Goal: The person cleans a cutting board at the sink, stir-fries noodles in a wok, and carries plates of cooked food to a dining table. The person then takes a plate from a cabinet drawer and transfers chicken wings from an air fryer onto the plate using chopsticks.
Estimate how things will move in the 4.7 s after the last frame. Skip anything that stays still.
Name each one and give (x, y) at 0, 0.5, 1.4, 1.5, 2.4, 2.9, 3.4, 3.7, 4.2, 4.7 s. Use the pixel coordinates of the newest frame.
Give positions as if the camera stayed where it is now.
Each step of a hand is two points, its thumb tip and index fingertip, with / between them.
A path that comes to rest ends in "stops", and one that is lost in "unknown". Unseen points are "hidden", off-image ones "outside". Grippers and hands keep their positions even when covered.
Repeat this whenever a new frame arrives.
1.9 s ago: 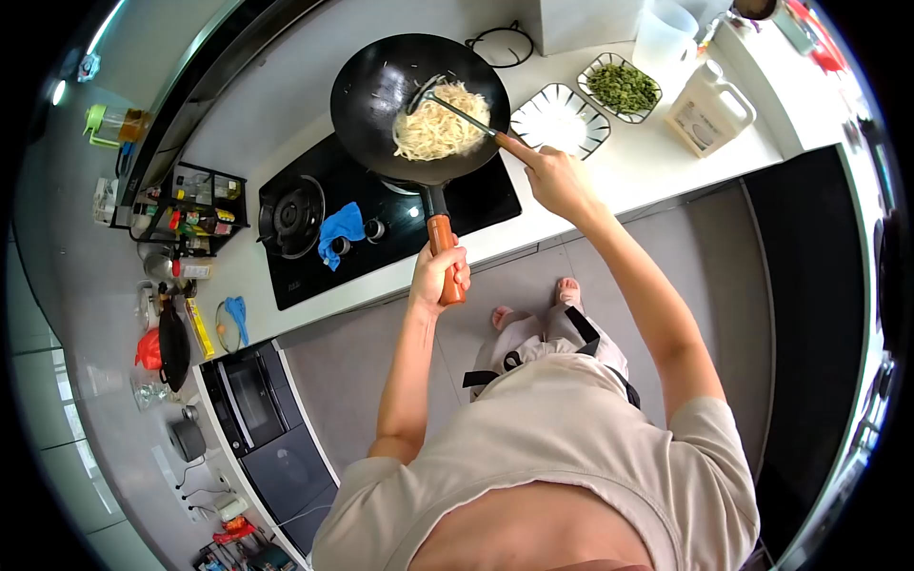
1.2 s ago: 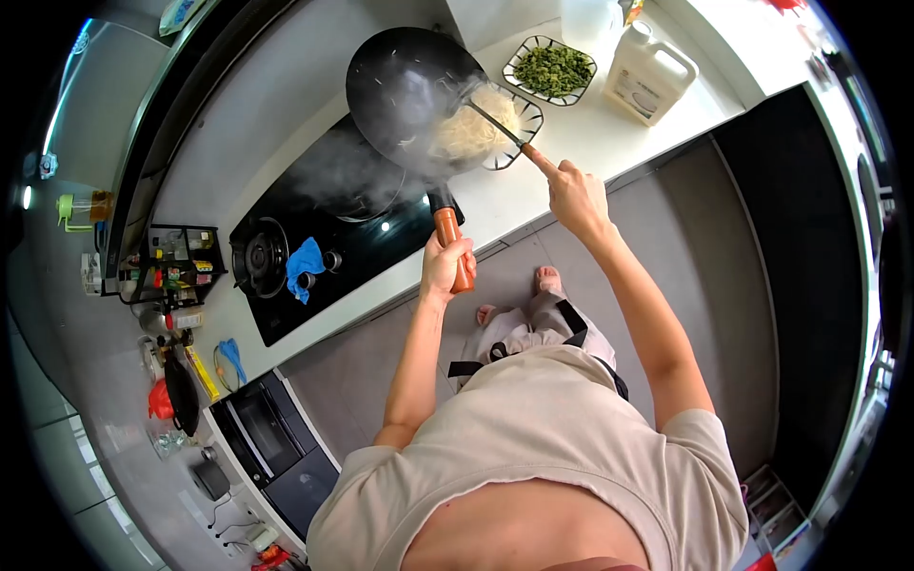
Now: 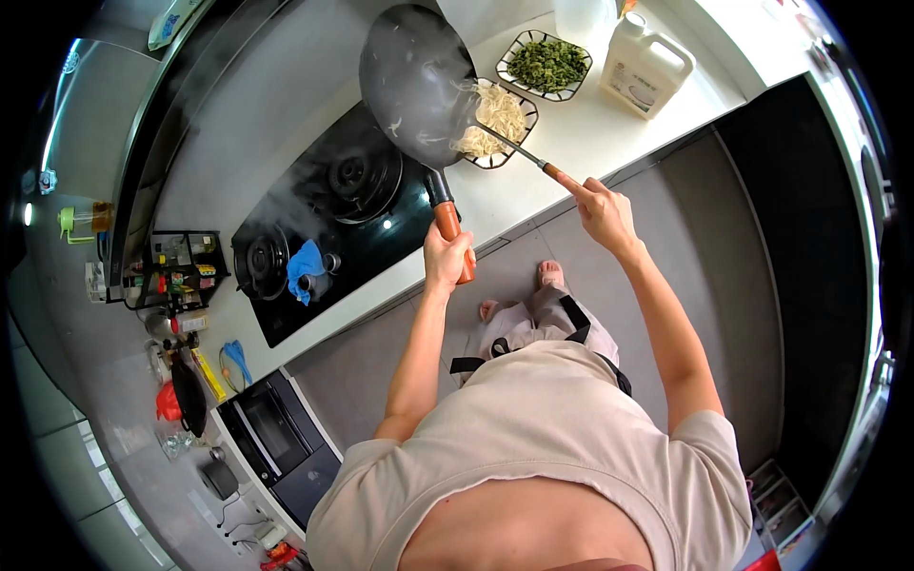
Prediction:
black wok with wooden handle: (418, 87) (396, 88) (406, 89) (407, 87) (405, 91) (386, 94) (408, 85) (384, 96) (315, 165) (327, 163)
metal spatula with wooden handle: (523, 151) (532, 149) (509, 139) (483, 143) (517, 129) (538, 146) (570, 150) (562, 144) (508, 172) (505, 179)
left hand: (469, 233)/(458, 223) (461, 228)/(450, 222) (462, 247)/(451, 232) (463, 246)/(452, 234) (460, 254)/(449, 243) (445, 266)/(434, 253) (453, 249)/(444, 233) (437, 260)/(428, 249) (375, 278)/(375, 266) (372, 272)/(374, 263)
right hand: (587, 202)/(562, 174) (593, 195)/(572, 172) (565, 203)/(557, 172) (544, 200)/(534, 167) (573, 187)/(559, 156) (595, 205)/(580, 177) (631, 222)/(618, 188) (599, 218)/(598, 183) (550, 246)/(545, 222) (539, 243)/(538, 217)

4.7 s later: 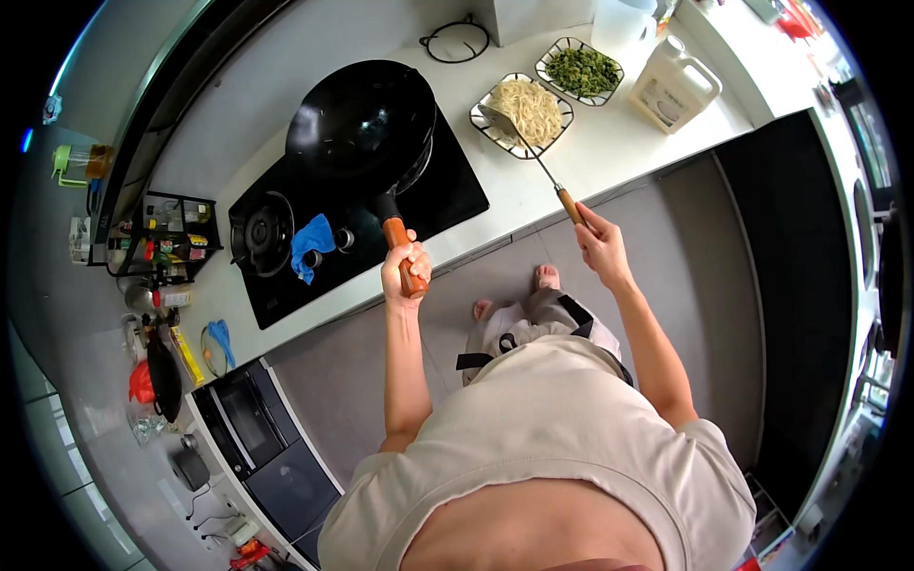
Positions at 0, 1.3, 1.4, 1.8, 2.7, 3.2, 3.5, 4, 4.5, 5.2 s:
metal spatula with wooden handle: (544, 168) (408, 163) (408, 163) (408, 163) hidden hidden hidden hidden hidden hidden
white plastic jug with handle: (676, 87) (676, 87) (676, 87) (679, 107) (631, 542) outside outside outside outside outside
left hand: (407, 245)/(409, 236) (422, 234)/(445, 226) (448, 221)/(469, 217) (567, 178)/(576, 180) (649, 524)/(638, 527) outside outside outside outside outside
right hand: (580, 230)/(578, 207) (625, 94)/(641, 76) (687, 76)/(704, 60) (692, 96)/(697, 94) (629, 570)/outside outside outside outside outside outside

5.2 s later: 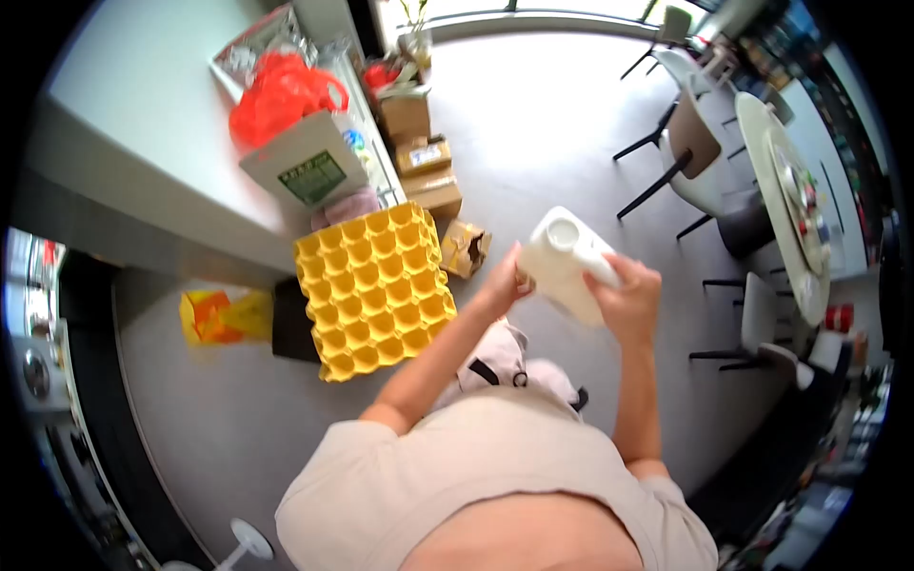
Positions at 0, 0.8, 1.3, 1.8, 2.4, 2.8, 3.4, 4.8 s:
white plastic jug with handle: (568, 266) (330, 85) (301, 127) (268, 116) hidden hidden hidden hidden
left hand: (517, 245)/(538, 255) (375, 101)/(349, 116) (374, 134)/(367, 141) (366, 207)/(370, 205) (297, 569)/(293, 558) (229, 568)/(227, 561) (147, 529)/(146, 526) (75, 427)/(76, 425)
right hand: (591, 274)/(595, 259) (339, 73)/(333, 69) (299, 111)/(293, 108) (273, 89)/(264, 75) (239, 508)/(226, 509) (181, 503)/(175, 504) (121, 489)/(117, 489) (69, 401)/(69, 400)

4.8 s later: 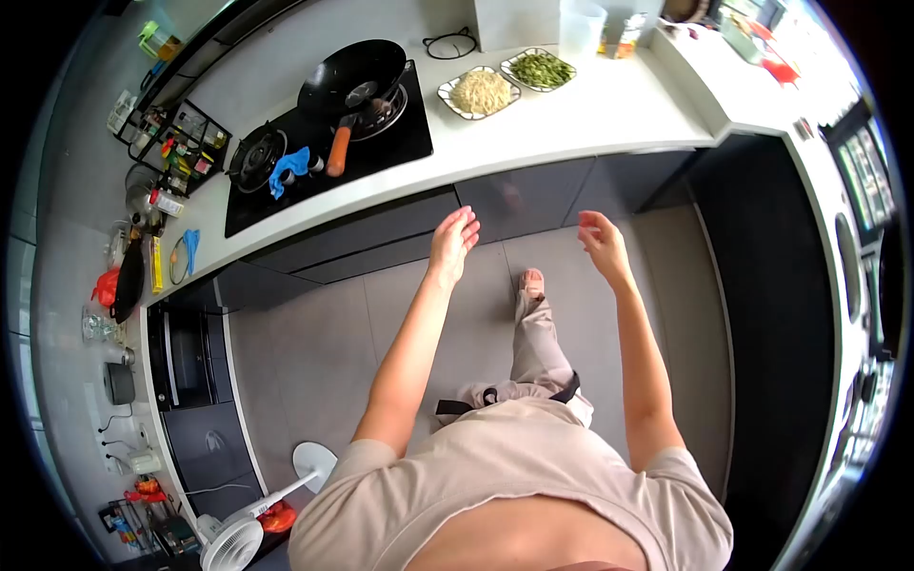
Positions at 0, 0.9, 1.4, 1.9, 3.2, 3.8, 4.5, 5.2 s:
square striped plate for noodles: (480, 94) (500, 94) (638, 210) (664, 353) (649, 267) (641, 273) (603, 245) (601, 213)
stir-fried noodles: (481, 91) (501, 94) (640, 212) (665, 357) (651, 270) (643, 276) (605, 248) (601, 212)
left hand: (462, 215)/(468, 210) (453, 90)/(457, 90) (605, 166)/(610, 168) (677, 310)/(675, 313) (661, 230)/(661, 235) (656, 234)/(656, 239) (616, 210)/(616, 215) (642, 197)/(644, 205)
right hand: (581, 234)/(582, 217) (539, 105)/(538, 105) (656, 258)/(656, 255) (647, 395)/(648, 390) (627, 307)/(624, 301) (622, 317)/(621, 311) (565, 282)/(565, 277) (562, 234)/(554, 229)

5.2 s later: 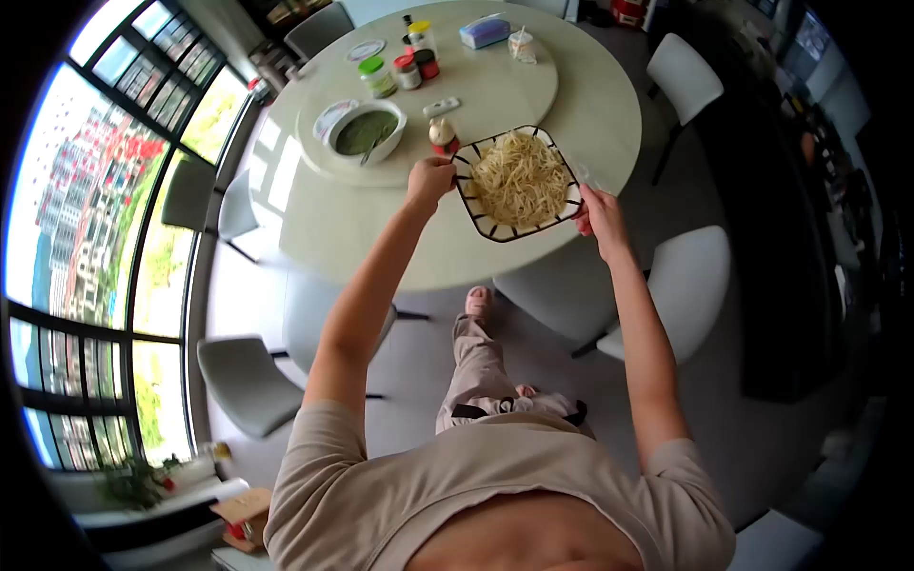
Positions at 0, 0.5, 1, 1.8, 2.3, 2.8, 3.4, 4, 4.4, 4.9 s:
square striped plate for noodles: (517, 183) (512, 102) (524, 99) hidden hidden hidden hidden hidden hidden hidden
stir-fried noodles: (520, 180) (514, 101) (526, 99) hidden hidden hidden hidden hidden hidden hidden
left hand: (453, 168)/(455, 169) (485, 154)/(485, 154) (508, 112)/(507, 105) outside unknown
right hand: (584, 186)/(577, 208) (549, 195)/(540, 212) (545, 161)/(551, 163) unknown

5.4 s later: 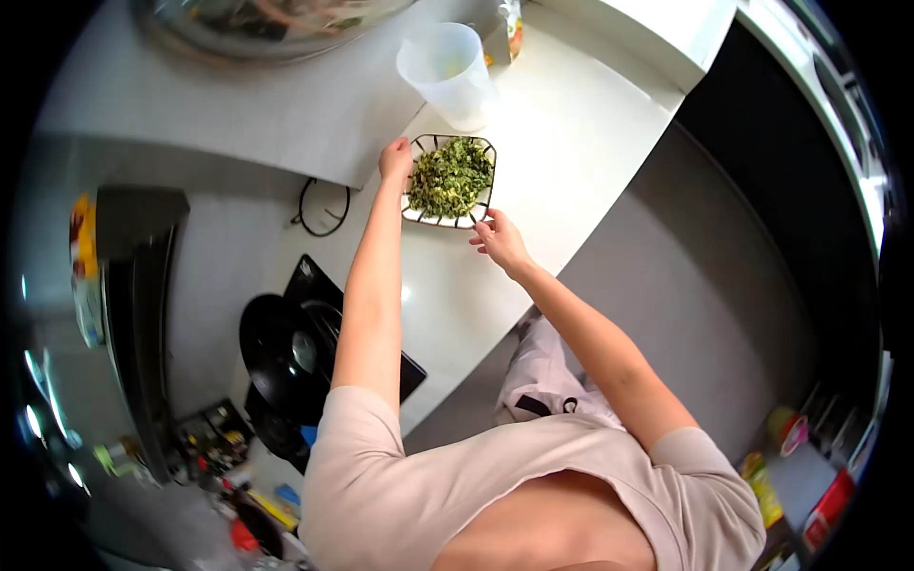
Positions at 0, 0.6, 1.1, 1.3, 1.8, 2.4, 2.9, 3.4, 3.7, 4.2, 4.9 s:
square striped plate of green vegetables: (448, 180) (459, 174) (412, 183) (402, 174) (382, 177) (357, 191) (367, 188) (343, 208) (300, 253) (248, 267) (240, 298)
left hand: (405, 142)/(406, 140) (427, 148)/(430, 149) (394, 145)/(399, 148) (384, 144)/(387, 148) (361, 141)/(367, 146) (341, 154)/(348, 157) (346, 149)/(355, 150) (314, 186)/(322, 180) (280, 230)/(286, 224) (235, 249)/(240, 243) (230, 285)/(233, 279)
right hand: (481, 226)/(484, 216) (494, 198)/(496, 197) (443, 202)/(447, 199) (427, 201)/(431, 198) (393, 214)/(397, 210) (373, 228)/(373, 224) (388, 226)/(390, 220) (369, 241)/(372, 235) (316, 286)/(320, 279) (249, 296)/(255, 290) (287, 347)/(298, 346)

